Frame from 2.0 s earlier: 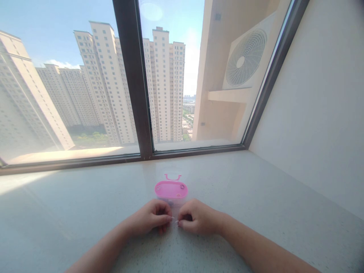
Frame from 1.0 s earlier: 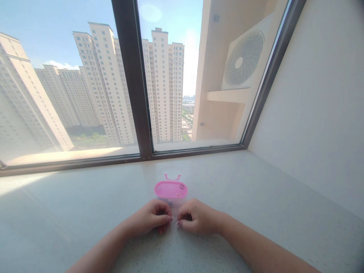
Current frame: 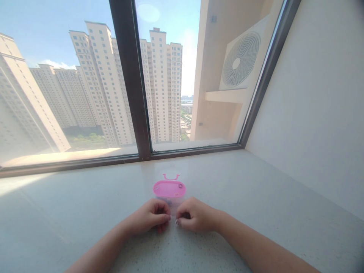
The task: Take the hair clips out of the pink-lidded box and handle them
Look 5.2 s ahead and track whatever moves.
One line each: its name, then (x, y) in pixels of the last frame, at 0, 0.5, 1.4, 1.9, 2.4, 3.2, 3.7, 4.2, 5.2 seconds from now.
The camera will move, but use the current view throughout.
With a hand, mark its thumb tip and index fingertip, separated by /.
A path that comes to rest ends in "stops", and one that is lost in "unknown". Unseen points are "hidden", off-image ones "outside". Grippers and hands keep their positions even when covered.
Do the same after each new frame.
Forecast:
tiny silvery hair clip: (176, 222) (176, 218) (178, 222) (177, 222) (171, 230) (172, 222) (171, 223) (171, 220) (157, 190)
left hand: (173, 218)/(168, 221) (173, 219)/(168, 220) (173, 218)/(168, 221) (173, 219)/(168, 221) (173, 223)/(171, 226) (172, 224)/(170, 226) (173, 225)/(170, 228) (173, 222)/(168, 225) (153, 193)/(156, 194)
right hand: (182, 224)/(179, 228) (182, 224)/(180, 228) (184, 224)/(178, 228) (182, 225)/(180, 229) (176, 233)/(176, 237) (178, 225)/(177, 229) (177, 224)/(176, 229) (176, 222)/(172, 224) (176, 228)/(175, 230)

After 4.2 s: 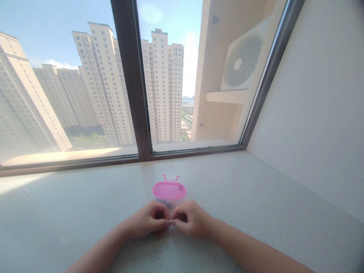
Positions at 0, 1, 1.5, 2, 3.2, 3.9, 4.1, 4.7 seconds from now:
tiny silvery hair clip: (171, 221) (156, 191) (159, 195) stops
left hand: (173, 224)/(167, 227) (153, 194)/(156, 196) (156, 198)/(158, 200) (158, 199)/(158, 200) (155, 198)/(163, 197) (156, 198)/(162, 199) (156, 198)/(162, 200) (155, 192)/(149, 173)
right hand: (175, 224)/(172, 226) (175, 230)/(174, 233) (175, 230)/(175, 233) (175, 230)/(175, 233) (176, 230)/(175, 234) (176, 230)/(175, 234) (175, 230)/(174, 234) (188, 190)/(183, 195)

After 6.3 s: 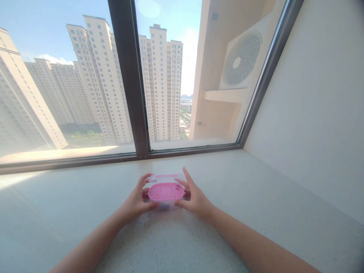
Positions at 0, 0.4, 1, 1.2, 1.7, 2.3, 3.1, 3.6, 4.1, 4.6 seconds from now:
clear plastic box with pink tray and handle: (166, 194) (166, 195) (166, 195) (166, 196) (166, 196) (167, 197) (170, 201) stops
left hand: (159, 204)/(153, 175) (159, 203)/(158, 184) (159, 204)/(163, 185) (159, 204)/(163, 185) (159, 203)/(163, 184) (162, 196)/(167, 185) (168, 200)/(172, 182) stops
right hand: (176, 206)/(186, 169) (176, 203)/(176, 174) (176, 203)/(170, 183) (176, 203)/(169, 183) (173, 202)/(171, 182) (175, 199)/(170, 181) (169, 217)/(168, 184) (172, 221)/(168, 184) (172, 217)/(168, 185) (171, 215)/(169, 184)

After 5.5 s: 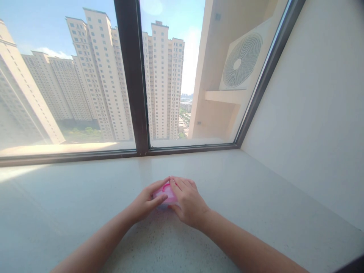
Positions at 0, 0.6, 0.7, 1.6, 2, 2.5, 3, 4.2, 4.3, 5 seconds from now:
clear plastic box with pink tray and handle: (167, 195) (171, 191) (173, 186) (199, 164) stops
left hand: (168, 195)/(171, 178) (159, 184)/(157, 169) (155, 180)/(154, 168) (152, 186)/(146, 195) (162, 197)/(154, 206) (160, 191)/(153, 201) (157, 184)/(154, 192) (157, 179)/(156, 184) stops
right hand: (170, 207)/(168, 181) (178, 202)/(171, 178) (179, 197)/(174, 174) (189, 174)/(191, 168) (174, 185)/(181, 192) (170, 192)/(176, 194) (169, 190)/(171, 190) (169, 180)/(170, 181) stops

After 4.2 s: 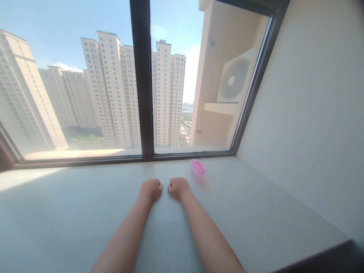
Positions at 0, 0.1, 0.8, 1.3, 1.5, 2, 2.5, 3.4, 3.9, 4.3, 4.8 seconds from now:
left hand: (160, 183)/(158, 188) (160, 183)/(158, 189) (160, 184)/(159, 190) (160, 186)/(158, 192) (160, 187)/(159, 194) (161, 187)/(159, 193) (162, 192)/(159, 199) (155, 190)/(151, 199) (156, 192)/(152, 200) (157, 194)/(154, 199) (157, 195)/(155, 200)
right hand: (171, 185)/(172, 186) (171, 184)/(172, 186) (173, 186)/(173, 186) (172, 187)/(172, 187) (172, 188)/(173, 188) (172, 187)/(173, 187) (173, 185)/(174, 185) (176, 187)/(177, 192) (175, 186)/(177, 192) (176, 186)/(180, 193) (179, 184)/(184, 191)

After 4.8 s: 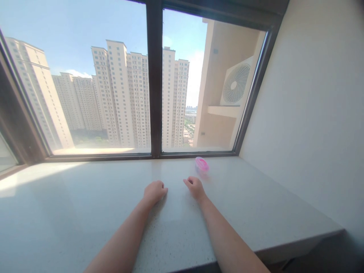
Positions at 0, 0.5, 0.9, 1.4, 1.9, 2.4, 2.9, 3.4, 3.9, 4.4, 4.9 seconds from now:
right hand: (185, 180)/(190, 186) (185, 180)/(189, 187) (185, 180)/(189, 186) (184, 181)/(188, 186) (183, 181)/(188, 187) (184, 181)/(188, 187) (184, 181)/(188, 187) (184, 181)/(188, 187) (183, 181)/(187, 187) (180, 187)/(181, 191) (201, 168)/(206, 164)

